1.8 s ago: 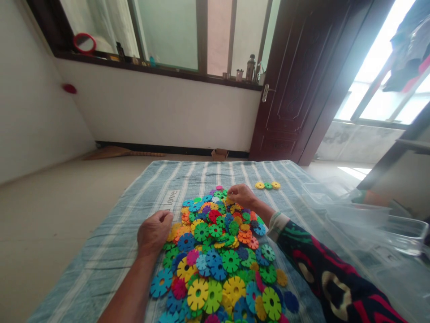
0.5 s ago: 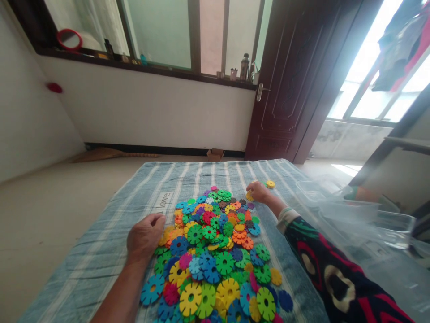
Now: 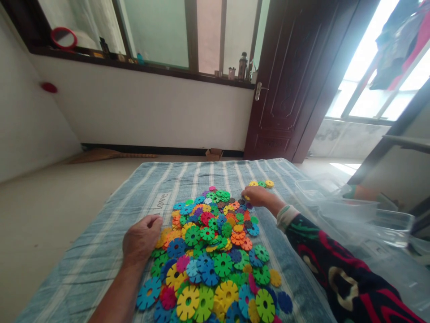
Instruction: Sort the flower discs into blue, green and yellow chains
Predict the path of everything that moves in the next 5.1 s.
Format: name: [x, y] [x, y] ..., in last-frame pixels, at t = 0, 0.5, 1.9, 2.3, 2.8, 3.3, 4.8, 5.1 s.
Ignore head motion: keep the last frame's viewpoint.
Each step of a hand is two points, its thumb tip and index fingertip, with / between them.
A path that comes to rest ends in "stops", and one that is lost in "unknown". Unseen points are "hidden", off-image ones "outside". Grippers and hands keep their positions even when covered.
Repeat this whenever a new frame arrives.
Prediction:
yellow flower disc: [247, 196] [248, 172] [243, 184] stops
left hand: [159, 219]/[160, 220] [160, 218]/[160, 220] [159, 218]/[158, 220] [159, 218]/[158, 219] [159, 218]/[158, 220] [159, 219]/[159, 219] [162, 217]/[163, 221] [196, 216]/[197, 217]
right hand: [250, 202]/[244, 201] [249, 178]/[244, 175] [245, 188]/[240, 179] [252, 188]/[247, 182] [252, 187]/[248, 186] [253, 185]/[248, 179] [248, 217]/[252, 218] [255, 220]/[259, 220]

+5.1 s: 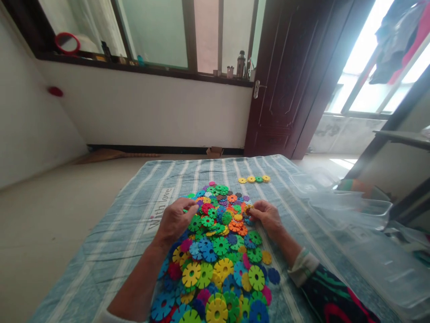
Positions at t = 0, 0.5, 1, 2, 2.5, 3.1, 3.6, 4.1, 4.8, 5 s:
yellow flower disc: [245, 208] [245, 209] [248, 211] [249, 212] [236, 226] [230, 220] [241, 217] [259, 204] stops
left hand: [196, 207]/[197, 208] [224, 234]/[225, 230] [215, 218]/[213, 224] [215, 212]/[214, 216] [234, 219]/[233, 222] [234, 219]/[231, 217] [234, 223]/[233, 219] [224, 251]/[227, 243] [210, 225]/[208, 225] [218, 254]/[220, 252]
right hand: [249, 210]/[253, 210] [245, 216]/[251, 217] [251, 210]/[255, 214] [251, 209]/[253, 213] [238, 221]/[237, 223] [232, 231]/[227, 214] [241, 221]/[240, 213] [255, 208]/[257, 202] stops

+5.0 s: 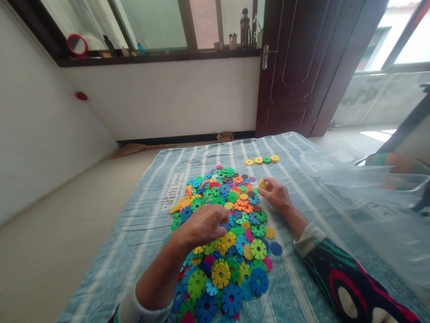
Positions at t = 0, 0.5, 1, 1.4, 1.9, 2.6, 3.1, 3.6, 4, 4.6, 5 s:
yellow flower disc: [262, 185] [262, 185] [238, 199] [234, 202] [234, 203] [232, 202] [233, 203] [234, 202] [232, 204] [233, 204] [233, 200]
yellow flower disc: [229, 240] [231, 238] [229, 205] stops
left hand: [219, 227]/[221, 226] [223, 239]/[221, 236] [229, 202]/[227, 209] [232, 201]/[231, 206] [234, 199]/[230, 204] [233, 199]/[229, 202] [234, 198]/[230, 203] [234, 198]/[230, 203] [235, 199]/[233, 205] [235, 199]/[234, 205] [233, 195]/[233, 203]
right hand: [259, 189]/[261, 183] [259, 189]/[261, 183] [236, 208]/[235, 194] [232, 210]/[231, 200] [232, 210]/[230, 200] [230, 212]/[229, 198] [232, 211]/[232, 203] [231, 212]/[231, 201] [233, 205]/[233, 203] [235, 204]/[235, 203] [235, 202]/[237, 201]

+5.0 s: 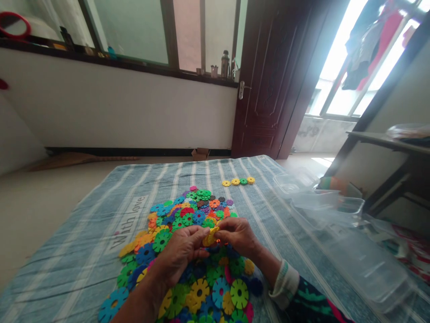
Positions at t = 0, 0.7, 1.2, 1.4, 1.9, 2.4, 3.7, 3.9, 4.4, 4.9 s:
yellow flower disc: [236, 181] [236, 181] [236, 181] [236, 181] [236, 181] [234, 182] [249, 197] [253, 184] stops
yellow flower disc: [214, 234] [252, 187] [252, 183] [252, 183] [250, 180] hidden [250, 180] stops
yellow flower disc: [209, 239] [187, 222] [182, 219] [184, 221] [180, 220] [169, 220] [173, 221] stops
left hand: [213, 228]/[212, 237] [189, 219]/[187, 219] [181, 216]/[181, 215] [183, 217]/[182, 218] [178, 217]/[179, 217] [166, 218]/[166, 216] [172, 221]/[173, 216] stops
right hand: [214, 235]/[216, 234] [255, 189]/[253, 190] [255, 184]/[253, 185] [255, 184]/[253, 184] [251, 178]/[249, 178] [231, 186]/[235, 182] [247, 198]/[246, 196] [256, 187]/[252, 183] [256, 185]/[252, 179] [255, 184]/[253, 179]

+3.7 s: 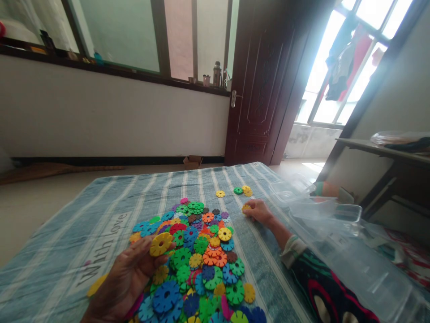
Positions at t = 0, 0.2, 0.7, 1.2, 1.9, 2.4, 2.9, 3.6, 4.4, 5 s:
yellow flower disc: [247, 209] [250, 194] stops
blue flower disc: hidden hidden hidden hidden hidden [232, 246] [230, 238] [231, 194] stops
right hand: [244, 210]/[243, 208] [253, 197]/[249, 192] [253, 195]/[248, 189] [251, 193]/[250, 188] [229, 246]/[228, 235] [228, 255]/[224, 235] [235, 245]/[233, 239] [235, 192]/[232, 191] [230, 197]/[230, 192] [229, 200]/[229, 197]

